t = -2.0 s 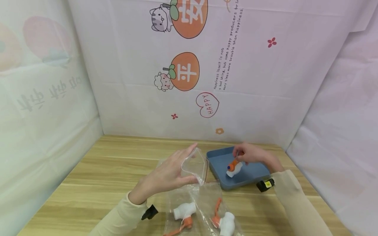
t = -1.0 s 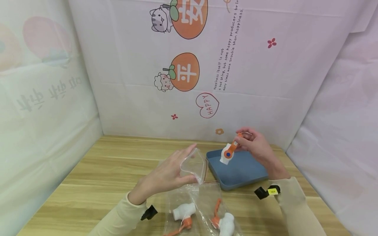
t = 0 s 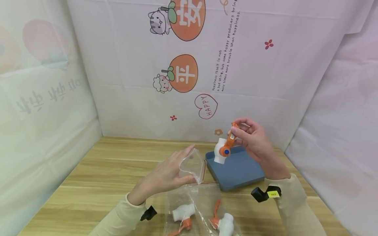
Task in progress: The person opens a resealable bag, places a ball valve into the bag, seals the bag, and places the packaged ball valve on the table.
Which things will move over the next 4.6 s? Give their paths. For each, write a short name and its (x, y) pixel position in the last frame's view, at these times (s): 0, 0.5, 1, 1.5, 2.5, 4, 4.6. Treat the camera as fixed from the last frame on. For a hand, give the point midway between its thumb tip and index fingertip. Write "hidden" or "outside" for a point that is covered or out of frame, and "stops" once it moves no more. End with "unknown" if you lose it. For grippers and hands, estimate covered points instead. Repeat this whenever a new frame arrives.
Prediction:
white ball valve with orange handle: (224, 149) (221, 148) (211, 151) (198, 158) (193, 163) (190, 170) (196, 174)
clear resealable plastic bag: (187, 175) (186, 175) (186, 176) (186, 179) (181, 189) (179, 195) (190, 198)
right hand: (236, 128) (235, 122) (225, 124) (209, 135) (199, 153) (205, 157) (212, 158)

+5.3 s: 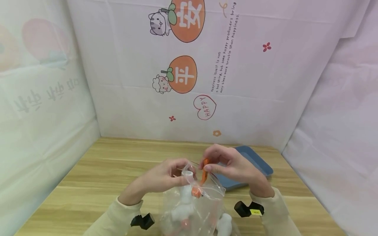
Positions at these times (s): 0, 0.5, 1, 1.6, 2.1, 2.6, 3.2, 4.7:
white ball valve with orange handle: (194, 188) (194, 182) (193, 178) (194, 181) (192, 187) (199, 189) (201, 196) (193, 207)
clear resealable plastic bag: (193, 201) (195, 200) (193, 195) (198, 194) (200, 189) (202, 181) (203, 184) (196, 198)
left hand: (197, 178) (196, 173) (194, 168) (198, 166) (195, 168) (194, 165) (193, 166) (200, 180)
right hand: (209, 165) (213, 160) (219, 177) (223, 176) (223, 169) (226, 164) (232, 172) (200, 181)

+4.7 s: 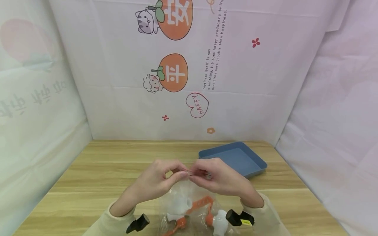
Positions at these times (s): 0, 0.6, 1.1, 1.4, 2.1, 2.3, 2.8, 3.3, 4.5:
white ball valve with orange handle: (187, 205) (186, 207) (188, 211) (185, 211) (183, 212) (183, 211) (183, 210) (183, 216) (185, 218)
clear resealable plastic bag: (189, 195) (188, 196) (188, 198) (188, 197) (187, 197) (187, 197) (187, 197) (187, 202) (188, 204)
left hand: (193, 177) (192, 178) (192, 178) (192, 175) (190, 174) (190, 175) (190, 177) (190, 180) (192, 186)
right hand: (194, 179) (193, 178) (195, 179) (196, 177) (193, 176) (193, 177) (194, 178) (195, 183) (199, 186)

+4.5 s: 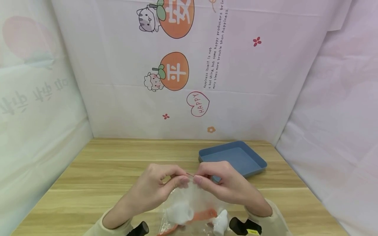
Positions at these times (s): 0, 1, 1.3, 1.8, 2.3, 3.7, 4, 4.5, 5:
left hand: (192, 183) (192, 185) (192, 185) (193, 187) (193, 187) (190, 184) (188, 183) (185, 180) (182, 177)

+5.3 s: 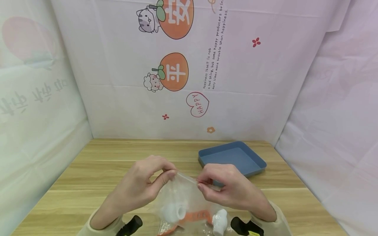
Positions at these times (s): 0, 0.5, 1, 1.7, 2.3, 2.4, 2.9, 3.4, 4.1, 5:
white ball valve with orange handle: (181, 214) (179, 213) (177, 212) (175, 209) (173, 207) (173, 206) (173, 205) (172, 204) (170, 204) (167, 204)
clear resealable plastic bag: (186, 199) (185, 198) (184, 196) (183, 194) (181, 192) (181, 191) (181, 189) (181, 188) (180, 187) (178, 187)
left hand: (179, 176) (178, 174) (175, 170) (171, 168) (168, 164) (168, 164) (166, 162) (162, 161) (159, 160) (157, 159)
right hand: (203, 187) (203, 186) (204, 185) (207, 186) (210, 185) (210, 185) (213, 184) (215, 183) stops

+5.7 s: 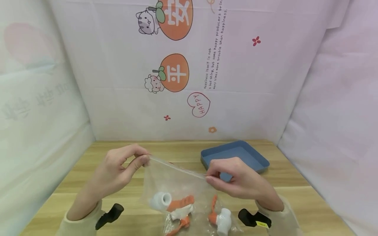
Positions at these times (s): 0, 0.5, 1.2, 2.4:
white ball valve with orange handle: (168, 203) (150, 218) (145, 222) (140, 209)
clear resealable plastic bag: (176, 187) (154, 207) (143, 212) (142, 196)
left hand: (152, 161) (129, 184) (121, 192) (127, 169)
right hand: (211, 182) (189, 190) (174, 190) (166, 170)

